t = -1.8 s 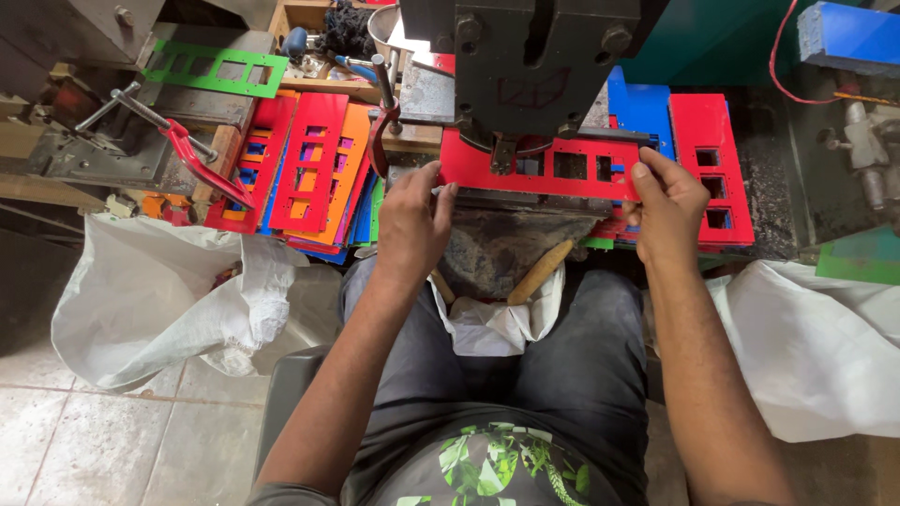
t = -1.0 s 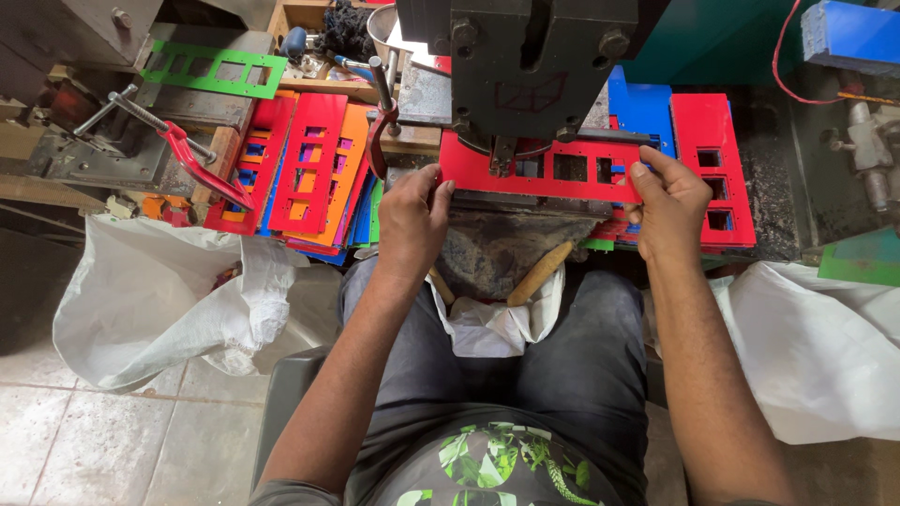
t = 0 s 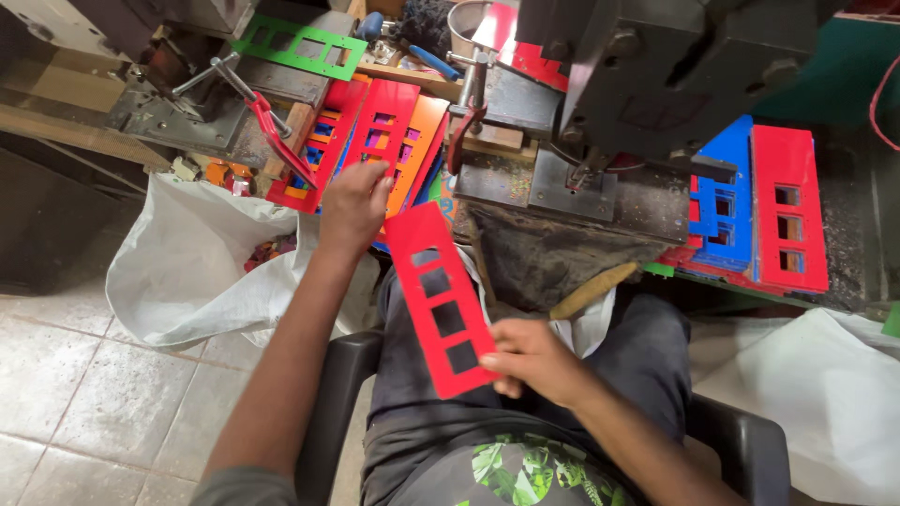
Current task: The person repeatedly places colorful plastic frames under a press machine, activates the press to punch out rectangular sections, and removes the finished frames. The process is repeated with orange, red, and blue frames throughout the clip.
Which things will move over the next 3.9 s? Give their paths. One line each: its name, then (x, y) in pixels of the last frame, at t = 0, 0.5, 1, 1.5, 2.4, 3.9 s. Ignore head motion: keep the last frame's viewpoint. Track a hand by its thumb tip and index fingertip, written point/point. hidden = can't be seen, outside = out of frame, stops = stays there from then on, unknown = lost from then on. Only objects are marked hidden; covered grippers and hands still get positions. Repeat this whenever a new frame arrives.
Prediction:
red plastic frame: (442, 299) (436, 273) (394, 157) stops
red plastic frame: (787, 207) (787, 207) (787, 207) (787, 207) (819, 207) (673, 205)
left hand: (395, 177)/(389, 164) (391, 172)/(379, 162) (334, 180)/(324, 161) (415, 179)/(366, 143) (428, 171)/(387, 124) (598, 270)/(606, 224)
right hand: (484, 360)/(479, 354) (461, 337)/(458, 331) (367, 241)/(367, 233) (716, 313)/(714, 284) (842, 297)/(878, 271) (757, 254)/(790, 220)

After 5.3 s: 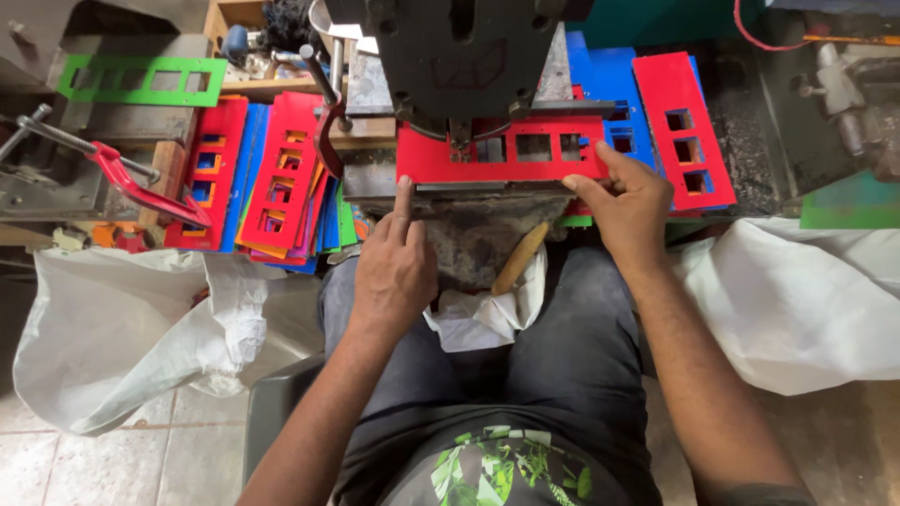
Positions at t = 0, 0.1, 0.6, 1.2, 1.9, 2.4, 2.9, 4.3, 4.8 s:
red plastic frame: (502, 149) (501, 150) (498, 148) (497, 149) (525, 129) (537, 117) (541, 116) (518, 135) (517, 135)
left hand: (427, 245)/(420, 231) (425, 246)/(417, 236) (423, 242)/(414, 237) (421, 240)/(414, 237) (441, 224)/(435, 220) (443, 201)/(437, 207) (445, 201)/(441, 204) (404, 156)/(415, 176) (404, 158)/(415, 180)
right hand: (572, 178)/(599, 142) (569, 181)/(596, 144) (570, 176)/(595, 142) (569, 176)/(594, 142) (576, 167)/(615, 126) (585, 156)/(624, 109) (591, 160)/(626, 112) (612, 143)/(613, 123) (612, 144)/(613, 123)

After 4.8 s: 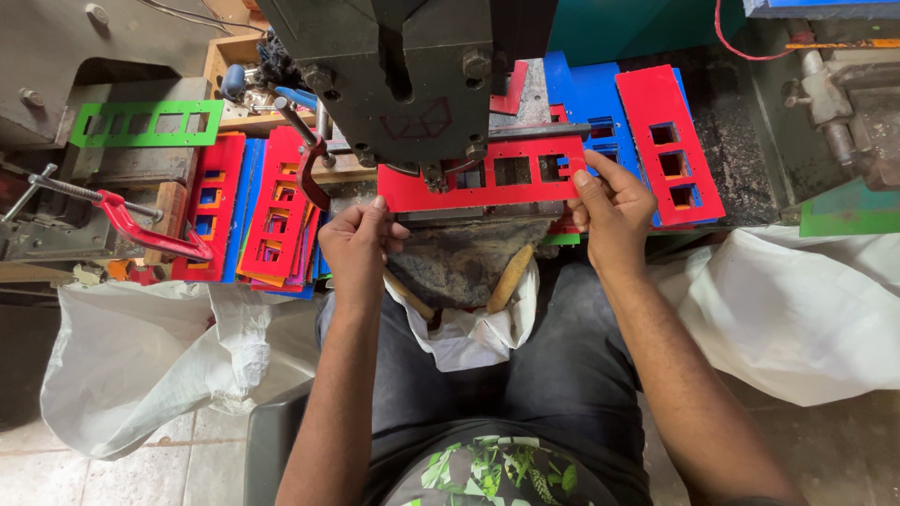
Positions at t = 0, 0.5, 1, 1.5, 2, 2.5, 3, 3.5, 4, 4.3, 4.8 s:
red plastic frame: (482, 174) (484, 182) (414, 326) outside outside outside outside outside (217, 265) (239, 208) (256, 199)
left hand: (378, 199)/(390, 219) (381, 208)/(393, 228) (292, 320)/(307, 318) (149, 396)/(168, 393) (114, 448)/(145, 447) (108, 462)/(145, 475) (85, 483)/(118, 501) (208, 381)/(219, 384) (271, 243)/(228, 231) (294, 203)/(191, 151) (237, 179)/(207, 162)
right hand: (579, 176)/(581, 155) (581, 184)/(581, 164) (535, 358)/(531, 335) outside outside outside outside outside (207, 331)/(209, 338) (234, 312)/(253, 281) (627, 208)/(692, 182)

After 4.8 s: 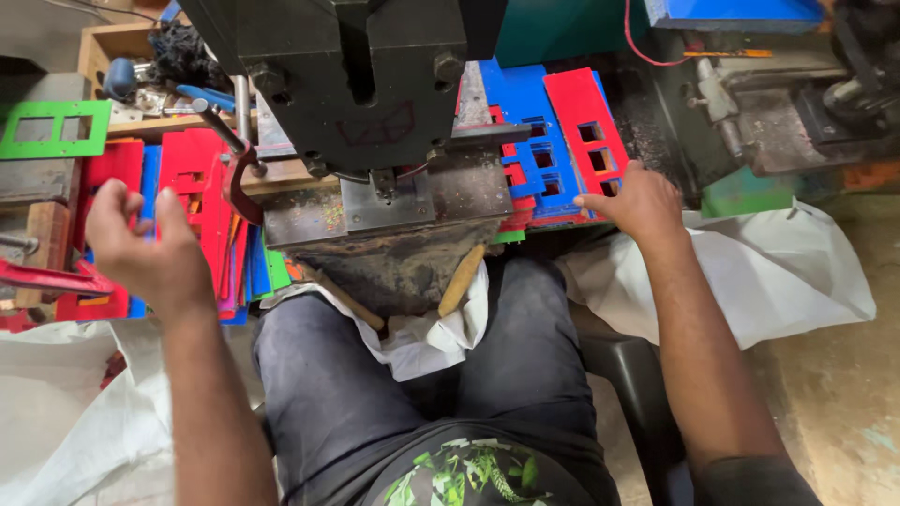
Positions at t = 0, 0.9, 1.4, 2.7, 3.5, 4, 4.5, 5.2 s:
red plastic frame: (592, 138) (545, 190) (497, 173) (435, 176) (437, 177) stops
left hand: (167, 195)/(126, 176) (471, 207)/(486, 223) (435, 246)/(422, 202) (362, 264)/(345, 214) (365, 265)/(346, 211) (370, 264)/(344, 210) (326, 227)/(321, 227) (333, 206)/(352, 225)
right hand: (576, 204)/(628, 176) (621, 228)/(629, 198) (569, 201)/(573, 171) (503, 206)/(512, 178) (503, 205)/(513, 176) (505, 205)/(511, 174) (526, 159)/(534, 133) (527, 148)/(530, 140)

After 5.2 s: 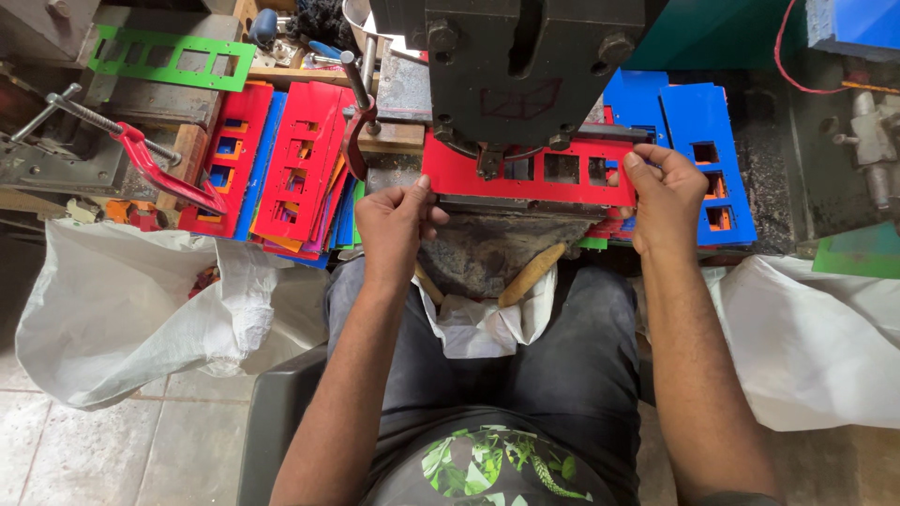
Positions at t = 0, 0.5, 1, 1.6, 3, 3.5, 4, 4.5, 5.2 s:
red plastic frame: (529, 167) (531, 166) (532, 165) (531, 172) (224, 147) (226, 133) (225, 158) stops
blue plastic frame: (707, 163) (707, 163) (707, 163) (707, 163) (707, 163) (700, 160) (755, 157) (643, 238) (605, 175)
left hand: (423, 176)/(436, 198) (423, 174)/(437, 192) (424, 174)/(438, 191) (424, 178)/(437, 196) (257, 144)/(242, 138) (260, 167)/(243, 159) (508, 298)/(504, 266) (563, 226)/(575, 224) (509, 250)/(511, 195)
right hand: (629, 156)/(633, 148) (629, 153)/(635, 145) (631, 153)/(636, 145) (623, 164)/(632, 150) (296, 277)/(287, 251) (680, 217)/(736, 188) (767, 246)/(798, 215) (727, 289)/(737, 251) (676, 217)/(712, 169)

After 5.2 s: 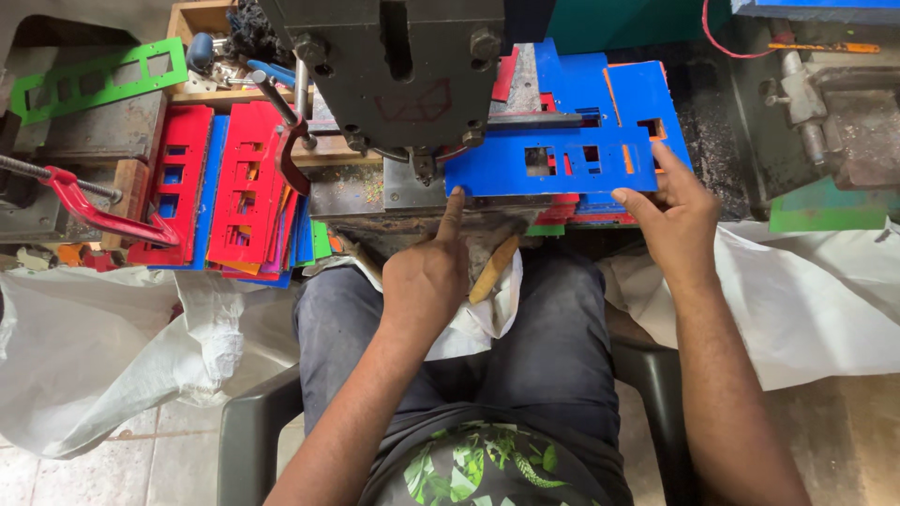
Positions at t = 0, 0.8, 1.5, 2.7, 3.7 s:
blue plastic frame: (550, 160) (544, 161) (520, 162) (464, 170) (462, 170)
left hand: (461, 246)/(454, 191) (457, 252)/(448, 188) (440, 251)/(422, 189) (389, 256)/(364, 198) (387, 258)/(363, 198)
right hand: (620, 195)/(649, 143) (615, 193)/(644, 150) (594, 193)/(624, 153) (533, 199)/(562, 162) (534, 197)/(561, 162)

